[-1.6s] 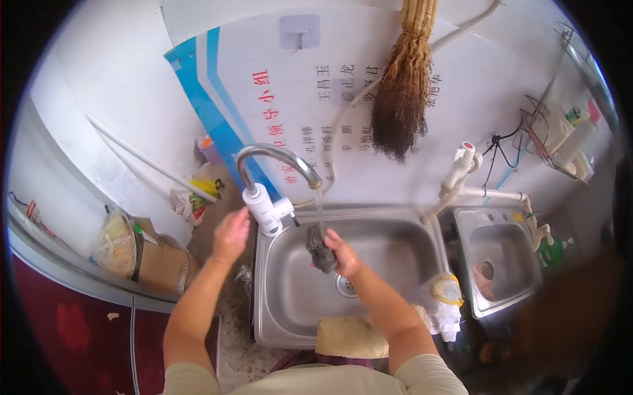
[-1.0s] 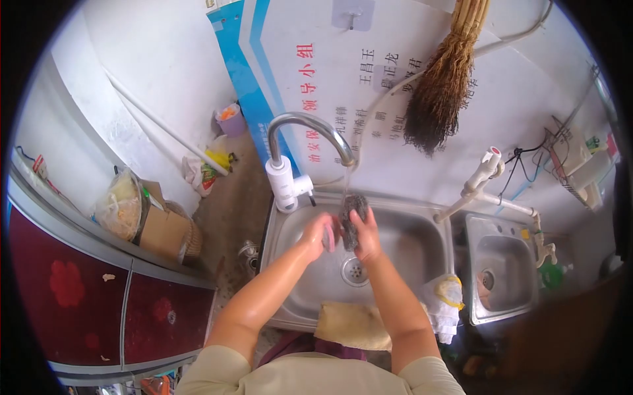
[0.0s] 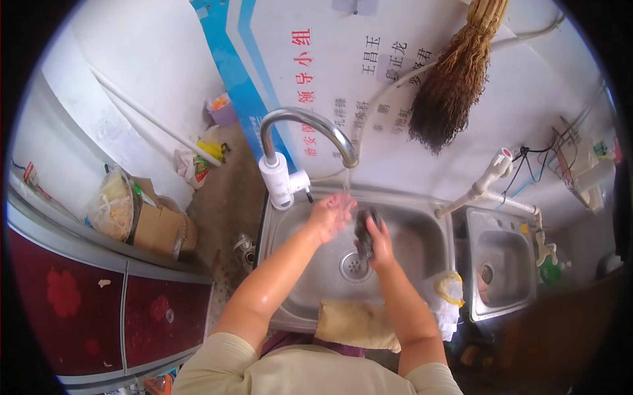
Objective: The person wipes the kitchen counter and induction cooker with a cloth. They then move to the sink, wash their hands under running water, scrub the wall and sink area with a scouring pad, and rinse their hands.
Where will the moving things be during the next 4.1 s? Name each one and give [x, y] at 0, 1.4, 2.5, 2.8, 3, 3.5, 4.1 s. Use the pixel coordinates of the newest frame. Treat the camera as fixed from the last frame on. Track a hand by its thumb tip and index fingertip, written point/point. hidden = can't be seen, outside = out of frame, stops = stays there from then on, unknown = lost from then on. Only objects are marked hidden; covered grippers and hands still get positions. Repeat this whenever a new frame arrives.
steel wool scouring pad: [365, 232] [348, 224] [265, 110] [263, 85] [235, 46] [227, 32] [345, 45]
small pink soap piece: hidden hidden hidden hidden [224, 78] [223, 84] [246, 93]
left hand: [347, 202]/[349, 198] [344, 210]/[338, 216] [241, 75]/[212, 38] [239, 74]/[209, 38] [231, 74]/[206, 48] [231, 84]/[207, 55] [260, 97]/[224, 51]
right hand: [369, 216]/[367, 216] [351, 214]/[360, 197] [284, 101]/[268, 99] [286, 82]/[269, 77] [258, 46]/[240, 38] [250, 49]/[233, 41] [370, 62]/[357, 39]

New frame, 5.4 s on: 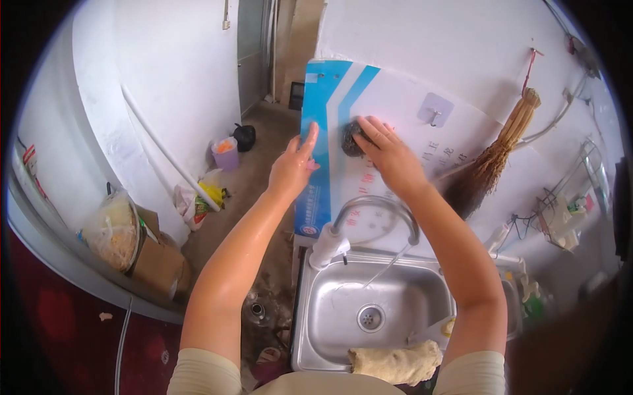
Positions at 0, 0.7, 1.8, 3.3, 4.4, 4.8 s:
steel wool scouring pad: [353, 139] [312, 219] [375, 190] [274, 234] [358, 232] [386, 230]
small pink soap piece: [312, 165] hidden [302, 178] [303, 182] stops
left hand: [311, 163]/[314, 125] [302, 163]/[313, 132] [311, 175]/[316, 149] [308, 176]/[317, 155] [317, 185]/[310, 153] [318, 186]/[311, 155]
right hand: [375, 153]/[358, 131] [326, 217]/[345, 221] [357, 187]/[376, 199] [270, 242]/[283, 233] [366, 230]/[356, 219] [368, 238]/[359, 228]

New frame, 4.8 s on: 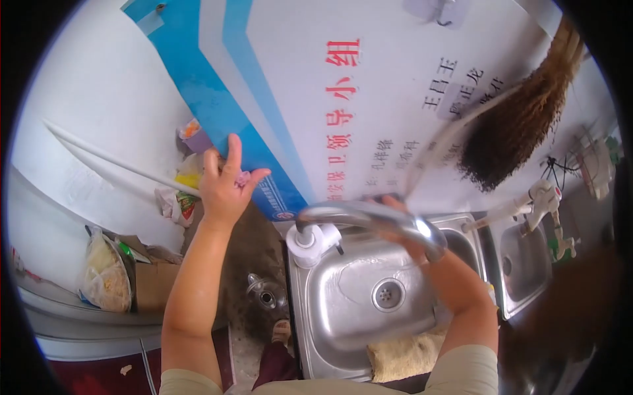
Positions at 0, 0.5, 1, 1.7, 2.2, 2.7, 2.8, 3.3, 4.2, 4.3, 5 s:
steel wool scouring pad: [387, 199] [376, 201] [389, 205] [475, 181] [475, 177] [517, 155] [517, 156] [515, 162] [395, 270] [398, 272] [406, 217]
small pink soap piece: [242, 179] [231, 172] [297, 193] [365, 225] [406, 245] hidden hidden hidden hidden hidden hidden
left hand: [266, 171]/[231, 133] [262, 172]/[250, 142] [304, 201]/[319, 186] [311, 288]/[312, 285] [409, 244]/[415, 226] [394, 227]/[418, 194] [392, 226]/[416, 192] [395, 225]/[417, 195] [384, 249]/[389, 241] [385, 249]/[390, 243] [376, 209]/[378, 208]
right hand: [363, 213]/[348, 203] [353, 218]/[336, 205] [392, 216]/[396, 200] [463, 184]/[481, 183] [468, 180]/[486, 176] [497, 159]/[517, 152] [488, 160]/[509, 151] [499, 166]/[510, 163] [400, 268]/[404, 251] [404, 268]/[411, 252] [406, 212]/[400, 196]

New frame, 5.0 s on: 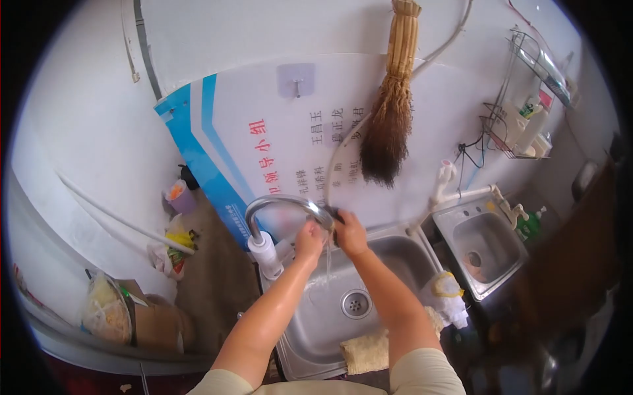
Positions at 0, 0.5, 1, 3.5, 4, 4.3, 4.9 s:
steel wool scouring pad: [336, 223] [337, 227] [395, 198] [456, 81] [409, 127] [436, 76] [450, 119]
straw hand broom: [394, 97] [394, 97] [394, 97] [341, 82] [357, 83] [355, 85] [396, 88]
left hand: [318, 225]/[320, 225] [312, 225]/[311, 221] [384, 200]/[360, 188] [356, 93]/[335, 74] [373, 94]/[352, 81] [378, 98]/[351, 84] [418, 100]/[392, 90]
right hand: [337, 221]/[327, 208] [342, 226]/[335, 212] [399, 206]/[403, 185] [443, 93]/[435, 80] [425, 132]/[412, 119] [442, 91]/[430, 75] [452, 133]/[459, 112]

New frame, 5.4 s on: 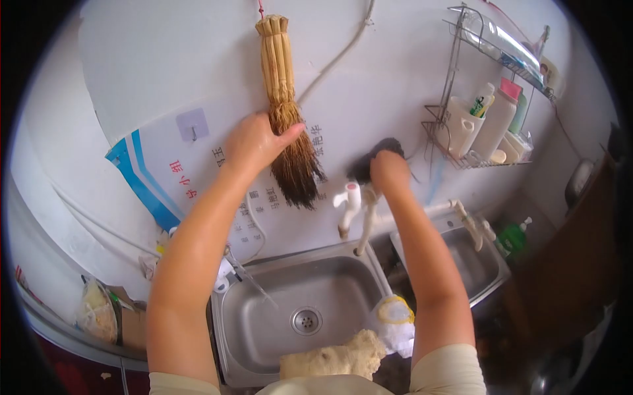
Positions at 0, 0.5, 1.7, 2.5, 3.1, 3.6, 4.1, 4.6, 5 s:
steel wool scouring pad: [376, 158] [363, 210] [294, 263] [308, 193] [263, 201] [346, 189] [262, 193] [300, 186] [285, 207]
straw hand broom: [286, 114] [284, 120] [284, 120] [238, 113] [240, 113] [243, 114] stops
left hand: [303, 128]/[274, 129] [288, 263]/[285, 241] [275, 254]/[273, 257] [216, 183]/[204, 175] [223, 182]/[209, 171] stops
right hand: [380, 161]/[388, 153] [362, 227]/[366, 198] [297, 267]/[299, 251] [308, 206]/[313, 185] [271, 210]/[265, 201] [334, 190]/[337, 191] [269, 192]/[276, 192] [296, 187]/[305, 185] [293, 212]/[298, 204]

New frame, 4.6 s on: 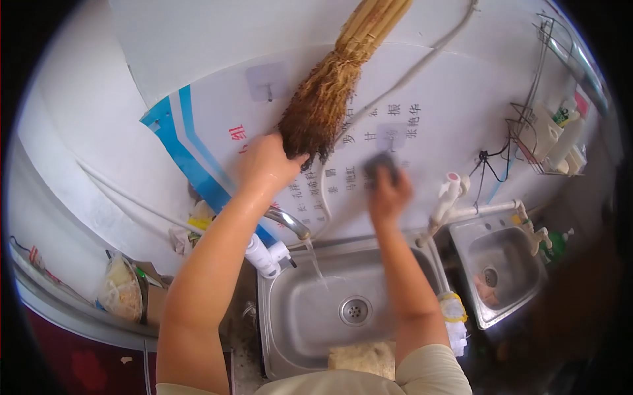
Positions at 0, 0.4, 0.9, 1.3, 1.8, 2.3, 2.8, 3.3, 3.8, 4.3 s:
steel wool scouring pad: [381, 169] [357, 190] [425, 206] [423, 212] [342, 208] [364, 245] [341, 284] [330, 292] [320, 278] [344, 284]
straw hand broom: [334, 77] [330, 78] [324, 81] [329, 84] [337, 89] [335, 93] [390, 99] stops
left hand: [302, 158]/[283, 142] [304, 155]/[286, 142] [303, 156]/[285, 146] [304, 157]/[284, 144] [303, 157]/[281, 145] [311, 180]/[287, 164] [385, 257]/[363, 248] [325, 262]/[325, 252] [304, 252]/[307, 269] [315, 269]/[313, 257]
right hand: [378, 169]/[386, 168] [366, 196]/[372, 187] [397, 210]/[407, 206] [396, 226]/[408, 219] [340, 222]/[344, 206] [364, 251]/[366, 233] [344, 284]/[337, 274] [326, 268]/[315, 264] [321, 258]/[312, 263] [338, 277]/[343, 278]

